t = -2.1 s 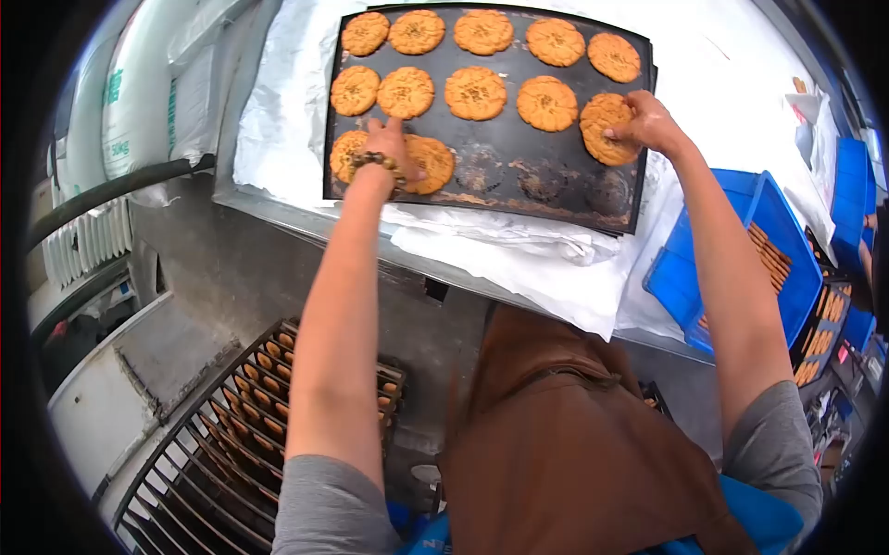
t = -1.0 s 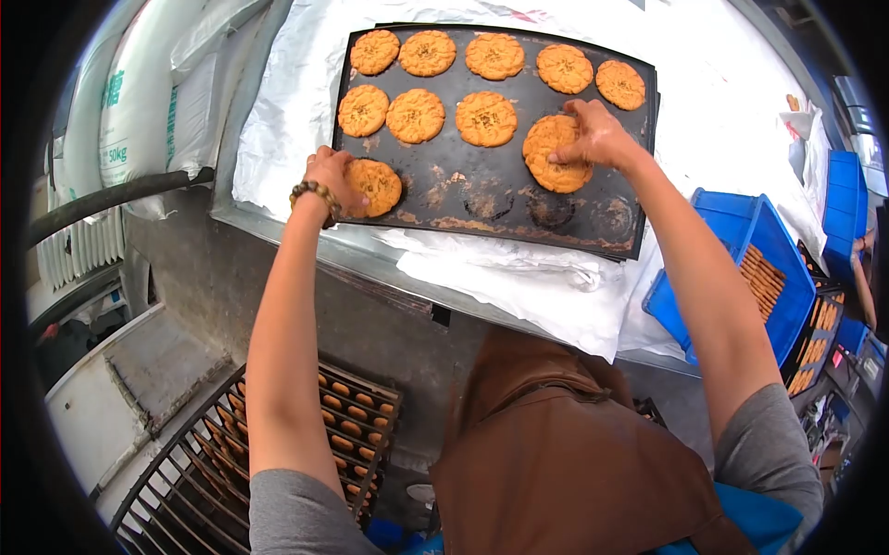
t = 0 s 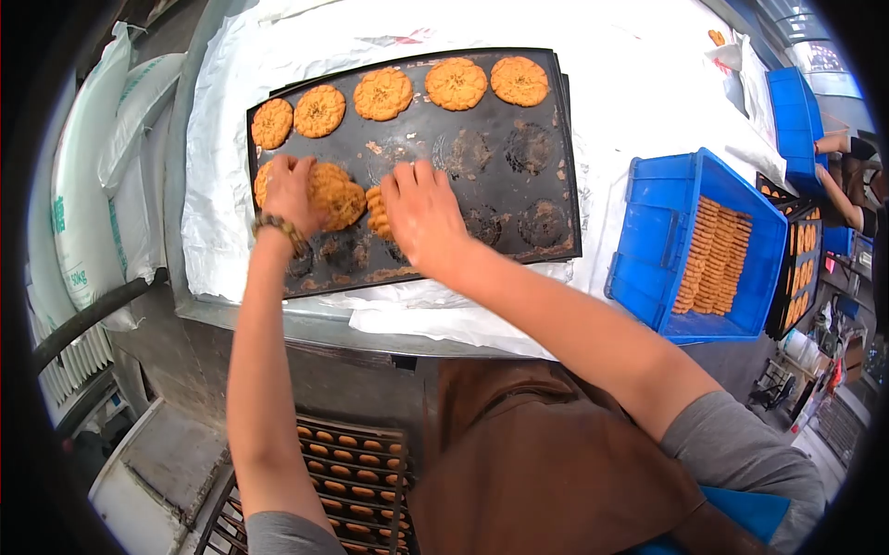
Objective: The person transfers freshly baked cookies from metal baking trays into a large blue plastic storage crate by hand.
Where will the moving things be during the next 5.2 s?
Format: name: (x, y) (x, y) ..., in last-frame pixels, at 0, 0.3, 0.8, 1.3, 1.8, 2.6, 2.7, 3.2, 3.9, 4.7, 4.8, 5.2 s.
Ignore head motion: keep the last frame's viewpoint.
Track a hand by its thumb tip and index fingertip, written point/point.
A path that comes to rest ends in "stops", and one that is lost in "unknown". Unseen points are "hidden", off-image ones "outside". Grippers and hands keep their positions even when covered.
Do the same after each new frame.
stack of round cookies: (382, 211) (424, 188) (518, 93) (515, 144) (728, 237) (668, 271) (672, 272) (669, 289) (659, 280) stops
stack of round cookies: (331, 196) (341, 211) (412, 148) (452, 77) (454, 77) (450, 96) (449, 104) (475, 116) (505, 139) (719, 191) (753, 227) (682, 242)
left hand: (316, 215)/(311, 160) (328, 230)/(326, 192) (404, 165)/(391, 125) (457, 79)/(442, 66) (456, 70)/(447, 56) (454, 98)/(442, 70) (449, 104)/(438, 73) (488, 117)/(452, 87) (512, 130)/(494, 113) (732, 222)/(721, 153) (758, 259)/(769, 206) (680, 244)/(698, 222)
right hand: (404, 220)/(392, 184) (428, 206)/(443, 157) (514, 90)/(525, 71) (521, 172)/(525, 132) (747, 268)/(753, 216) (670, 289)/(676, 253) (669, 286)/(679, 251) (660, 270)/(668, 250) (648, 271)/(648, 256) (715, 263)/(722, 246) (737, 262)/(739, 250) (741, 291)/(741, 282)

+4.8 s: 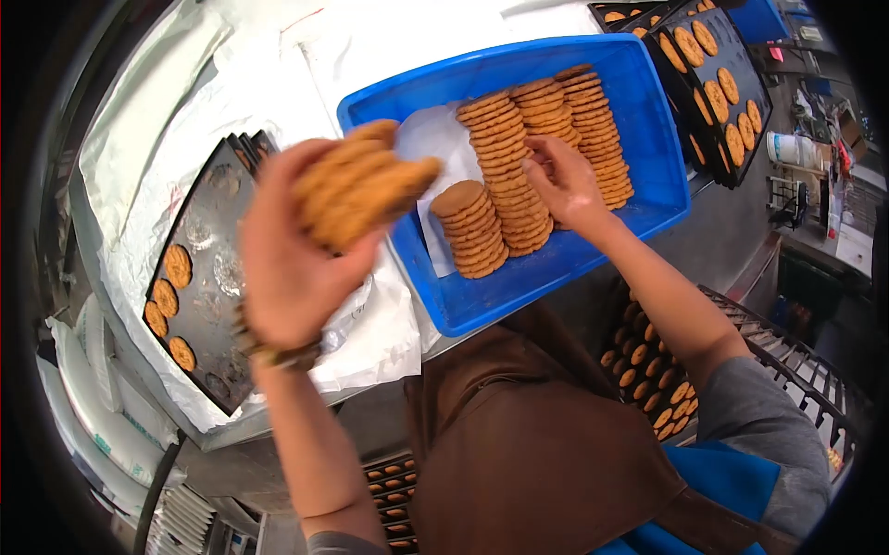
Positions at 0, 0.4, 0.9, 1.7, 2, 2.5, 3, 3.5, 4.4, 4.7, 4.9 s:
stack of round cookies: (358, 185) (464, 180) (441, 178) (455, 175) stops
small stack of round cookies: (182, 354) (182, 354) (182, 354) (182, 354) (182, 354) (182, 354) (182, 354) (184, 348) (171, 298) (172, 304) (168, 296)
left hand: (385, 228)/(334, 142) (456, 188)/(463, 146) (464, 179)/(429, 165) (456, 147)/(426, 154) (401, 175)/(427, 178) (420, 195)/(445, 186) (369, 256)/(348, 232) (201, 360)/(170, 340) (178, 303)/(149, 282) (179, 307)/(152, 282) (171, 299)/(146, 274)
right hand: (525, 166)/(527, 145) (586, 186)/(582, 172) (575, 181)/(572, 166) (508, 194)/(504, 174) (534, 173)/(532, 161) (548, 203)/(547, 193) (543, 227)/(540, 215) (465, 279)/(471, 261) (461, 272)/(468, 257) (463, 276)/(465, 263) (456, 280)/(454, 266)

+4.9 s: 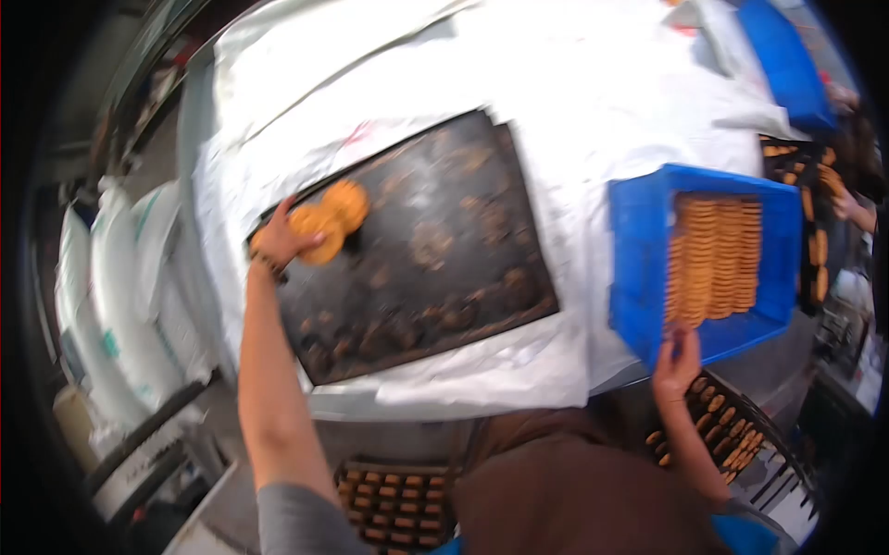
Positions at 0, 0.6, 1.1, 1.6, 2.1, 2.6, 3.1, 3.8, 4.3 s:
small stack of round cookies: (314, 234) (361, 229) (736, 242) (680, 220) (670, 221) (662, 220) (673, 233) stops
left hand: (321, 241)/(290, 197) (365, 238)/(339, 212) (727, 253)/(746, 225) (672, 228)/(680, 206) (691, 219)/(653, 202) (678, 221)/(649, 202) (650, 256)/(645, 239) (284, 250)/(253, 241) (280, 252)/(248, 239)
right hand: (672, 336)/(673, 326) (675, 342)/(685, 330) (714, 345)/(721, 332) (750, 341)/(756, 330) (749, 343)/(754, 333) (744, 339)/(749, 329) (738, 330)/(739, 322) (574, 330)/(569, 314) (574, 337)/(573, 321)

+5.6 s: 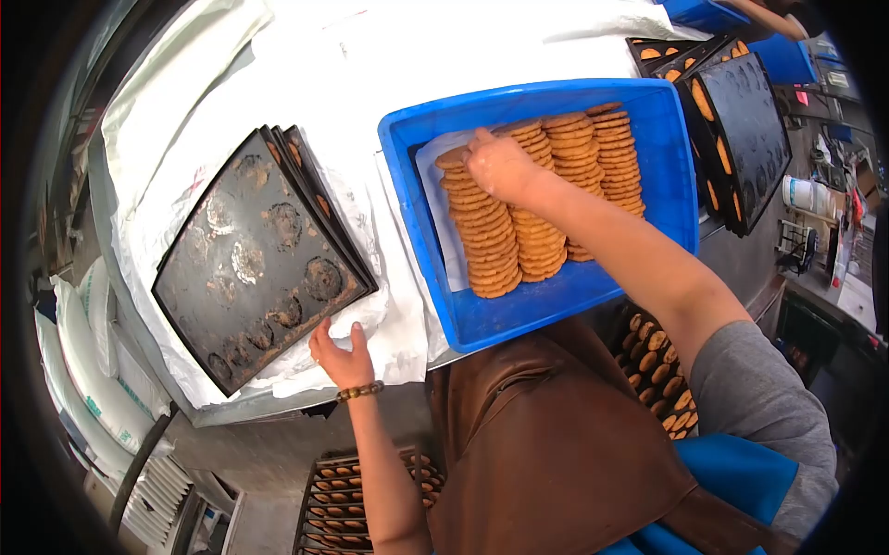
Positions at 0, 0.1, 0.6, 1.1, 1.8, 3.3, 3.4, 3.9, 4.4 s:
round golden cookie: (456, 158) (455, 158) (400, 193) hidden hidden hidden hidden hidden hidden
black metal baking tray: (256, 261) (256, 261) (256, 261) (242, 287) (222, 407) (291, 414) (294, 414) (288, 422) hidden
small stack of round cookies: hidden hidden hidden hidden hidden (296, 306) (316, 278) (327, 282) (294, 306)
left hand: (353, 327)/(325, 319) (363, 328)/(335, 320) (283, 356)/(272, 353) (269, 373)/(273, 371) (267, 465)/(263, 459) (294, 417)/(293, 424) (298, 416)/(297, 423) (275, 423)/(265, 428) (263, 338)/(241, 316)
right hand: (483, 167)/(474, 159) (481, 165)/(473, 157) (314, 261)/(318, 251) (323, 263)/(335, 258) (256, 421)/(272, 411) (282, 318)/(271, 302) (313, 293)/(296, 266) (316, 302)/(320, 276) (281, 316)/(279, 281)

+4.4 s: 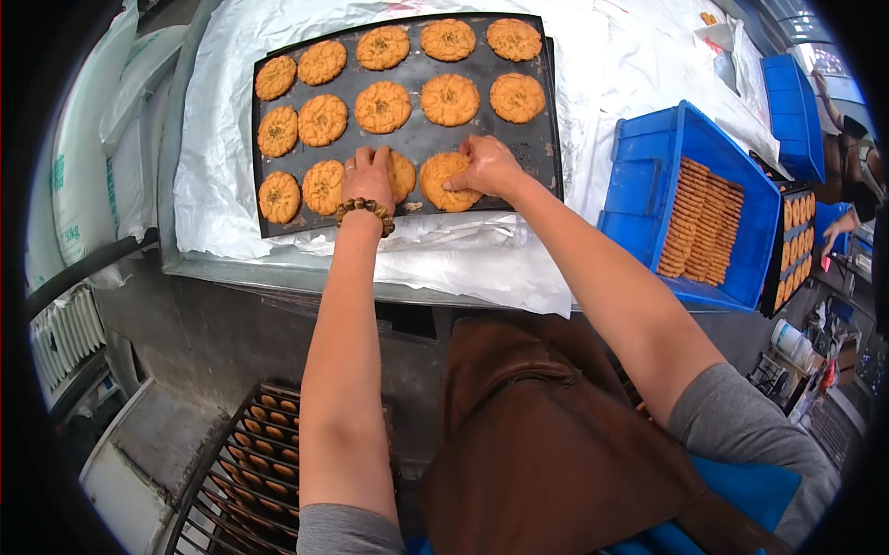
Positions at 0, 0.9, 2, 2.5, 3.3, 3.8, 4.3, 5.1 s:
small stack of round cookies: (450, 180) (499, 118) (667, 149) (664, 142) (664, 142) (668, 143) (677, 146) (688, 152)
pair of round cookies: (394, 176) (444, 112) (586, 181) (717, 250) (698, 225) (694, 219) (674, 170) (644, 156)
left hand: (392, 191)/(385, 150) (433, 123)/(446, 68) (594, 192)/(589, 171) (719, 259)/(717, 243) (693, 239)/(698, 219) (687, 235)/(692, 213) (671, 190)/(671, 167) (658, 160)/(639, 135)
right hand: (447, 178)/(471, 143) (523, 118)/(524, 109) (686, 161)/(688, 141) (673, 196)/(672, 173) (664, 192)/(662, 174) (671, 151)/(669, 138) (684, 158)/(685, 141) (689, 153)/(688, 145)

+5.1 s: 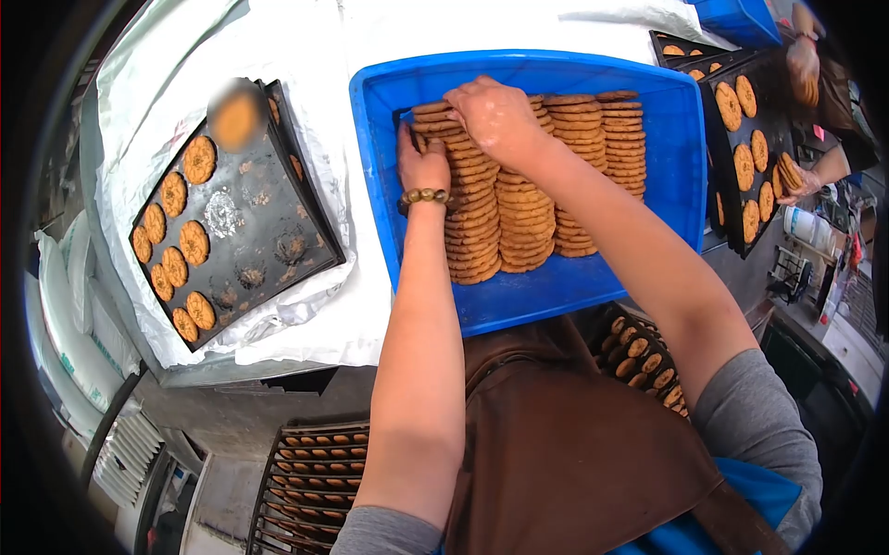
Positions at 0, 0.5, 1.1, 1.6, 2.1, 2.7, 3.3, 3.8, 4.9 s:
small stack of round cookies: (436, 118) (434, 115) (436, 115) (437, 98) (437, 98) (437, 98) (437, 98) (437, 98) hidden
round golden cookie: (433, 107) (430, 106) (433, 102) (556, 118) (491, 149) (425, 125) (408, 124) (427, 144) hidden
left hand: (434, 138)/(402, 119) (422, 121)/(408, 116) (417, 118)/(409, 113) (444, 121)/(405, 111) (430, 167)/(397, 145) (434, 143)/(410, 122) (450, 149)/(421, 140) (442, 172)/(408, 172) (217, 315)/(186, 295)
right hand: (454, 111)/(452, 99) (450, 114)/(452, 101) (453, 105)/(455, 95) (588, 117)/(592, 111) (520, 142)/(520, 148) (435, 113)/(450, 115) (398, 125)/(418, 130) (459, 110)/(460, 90) (424, 255)/(431, 232)

